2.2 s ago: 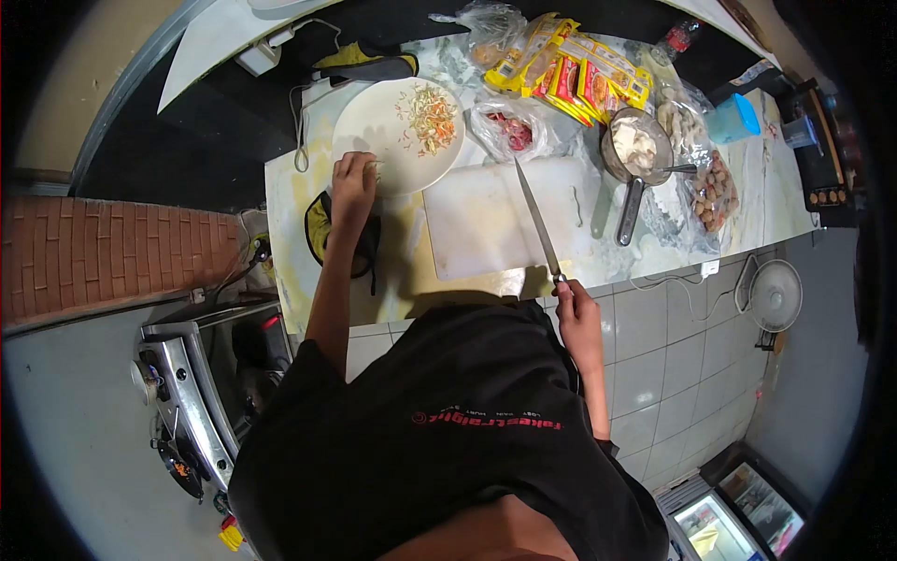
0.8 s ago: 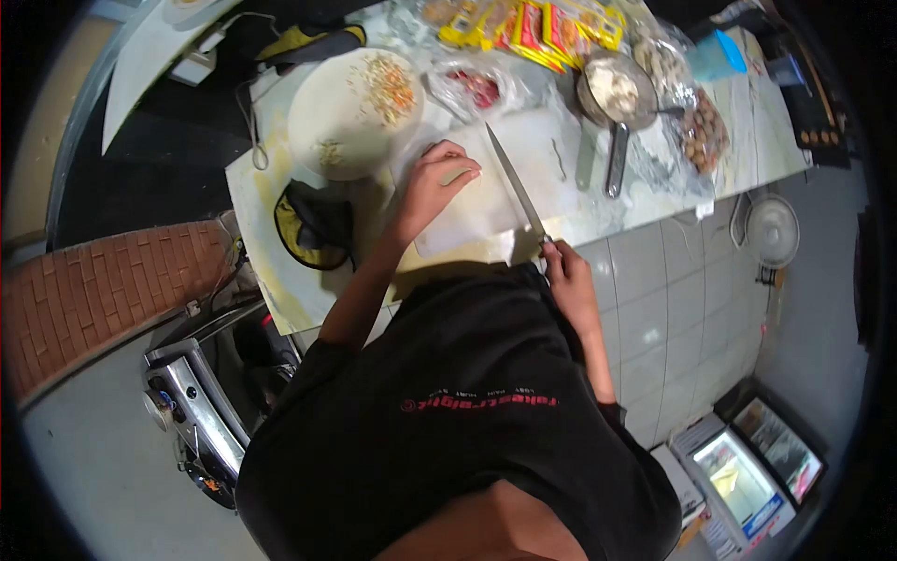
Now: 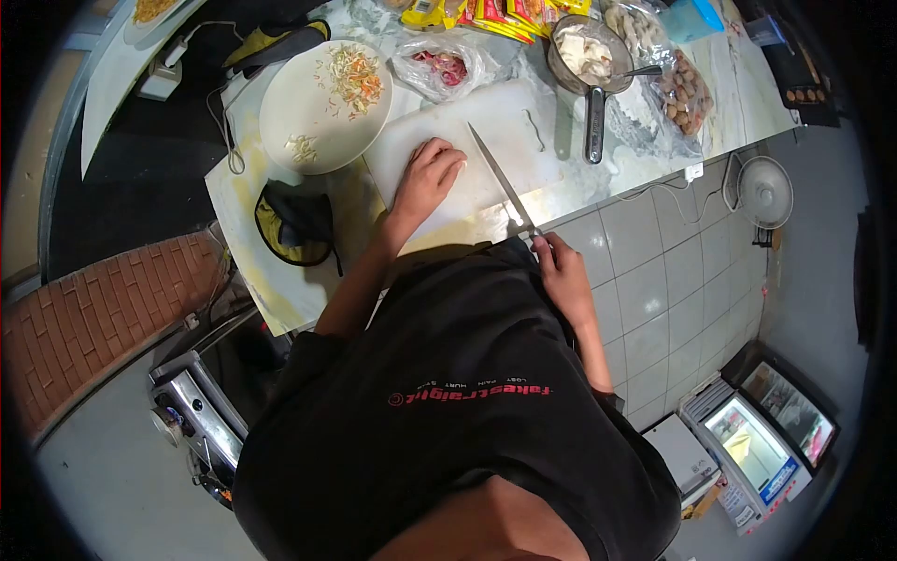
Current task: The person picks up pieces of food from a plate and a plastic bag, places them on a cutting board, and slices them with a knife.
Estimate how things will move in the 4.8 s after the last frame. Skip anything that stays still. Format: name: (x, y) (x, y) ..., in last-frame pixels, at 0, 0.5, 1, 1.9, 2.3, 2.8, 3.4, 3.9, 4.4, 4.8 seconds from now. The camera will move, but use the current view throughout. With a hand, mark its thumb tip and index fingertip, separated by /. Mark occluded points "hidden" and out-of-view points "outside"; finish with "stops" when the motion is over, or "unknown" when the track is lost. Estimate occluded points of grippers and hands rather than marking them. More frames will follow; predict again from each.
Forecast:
long kitchen knife with dark handle: (509, 192) (501, 202) (495, 199) (520, 179) (524, 176) (524, 181) (509, 183) (496, 178) stops
left hand: (457, 163)/(462, 156) (455, 158)/(448, 156) (456, 158)/(448, 158) (465, 156)/(463, 148) (457, 107)/(454, 104) (435, 94)/(434, 82) (423, 154)/(420, 151) (310, 132)/(306, 128) (364, 78)/(363, 71) (359, 74)/(360, 70)
right hand: (538, 235)/(540, 246) (536, 244)/(541, 255) (528, 239)/(534, 253) (551, 224)/(542, 245) (553, 226)/(545, 246) (551, 230)/(542, 251) (540, 231)/(531, 251) (530, 225)/(524, 246) stops

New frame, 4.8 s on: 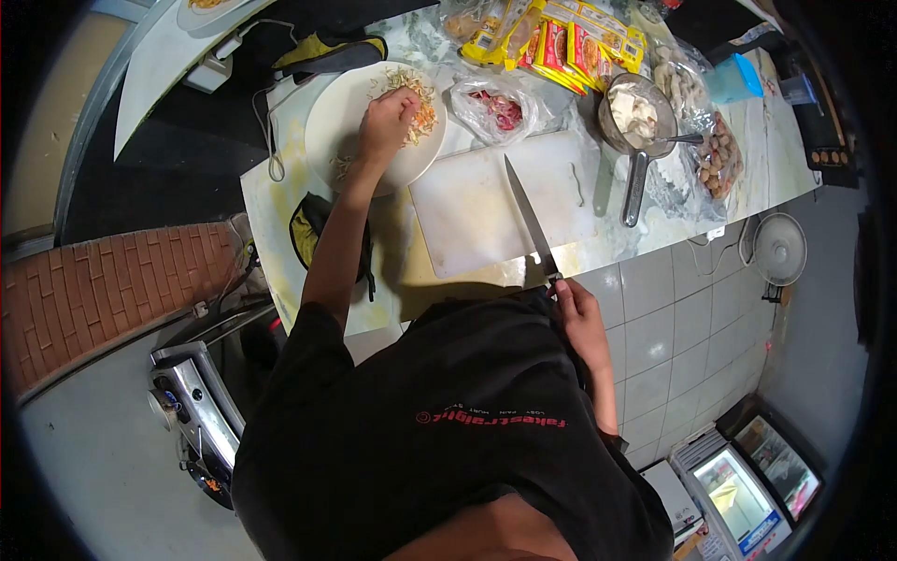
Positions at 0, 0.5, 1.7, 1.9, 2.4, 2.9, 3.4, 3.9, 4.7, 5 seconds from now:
long kitchen knife with dark handle: (535, 230) (538, 230) (537, 246) (535, 243) (533, 239) (541, 244) (558, 241) stops
left hand: (415, 102)/(417, 98) (436, 116)/(431, 109) (495, 187)/(494, 172) (495, 186)/(493, 168) (496, 186)/(493, 167) (493, 187)/(495, 175) (508, 189)/(508, 180) (503, 117)/(501, 111) (471, 119)/(464, 118) (472, 140)/(464, 140)
right hand: (560, 279)/(551, 295) (562, 279)/(553, 295) (562, 292)/(560, 302) (561, 289)/(562, 300) (558, 286)/(564, 294) (568, 289)/(573, 299) (581, 292)/(574, 306) stops

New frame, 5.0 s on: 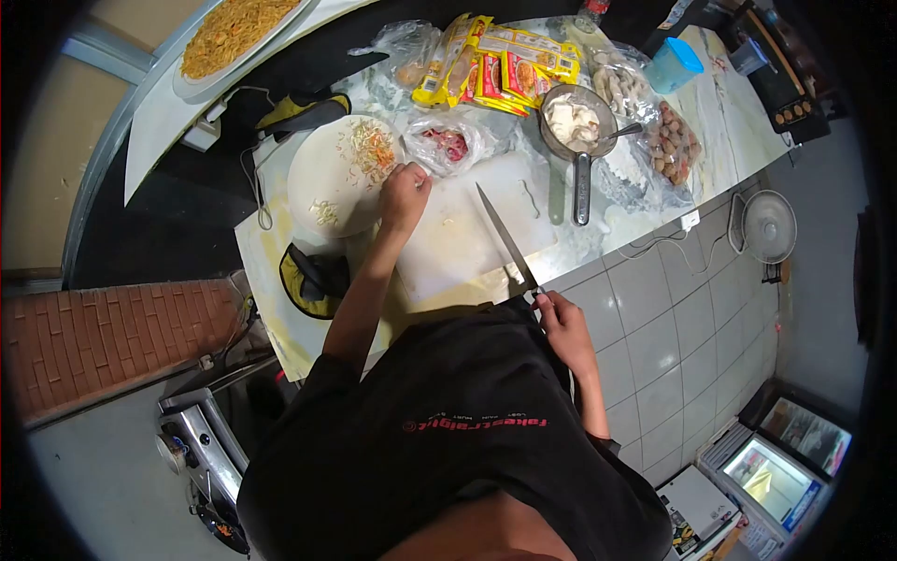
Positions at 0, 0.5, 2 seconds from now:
long kitchen knife with dark handle: (512, 248) (504, 250) (482, 249)
left hand: (428, 175)/(421, 176) (430, 169)/(425, 167) (339, 163)/(334, 159)
right hand: (540, 293)/(538, 306) (535, 294)/(535, 309) (518, 286)/(519, 302)

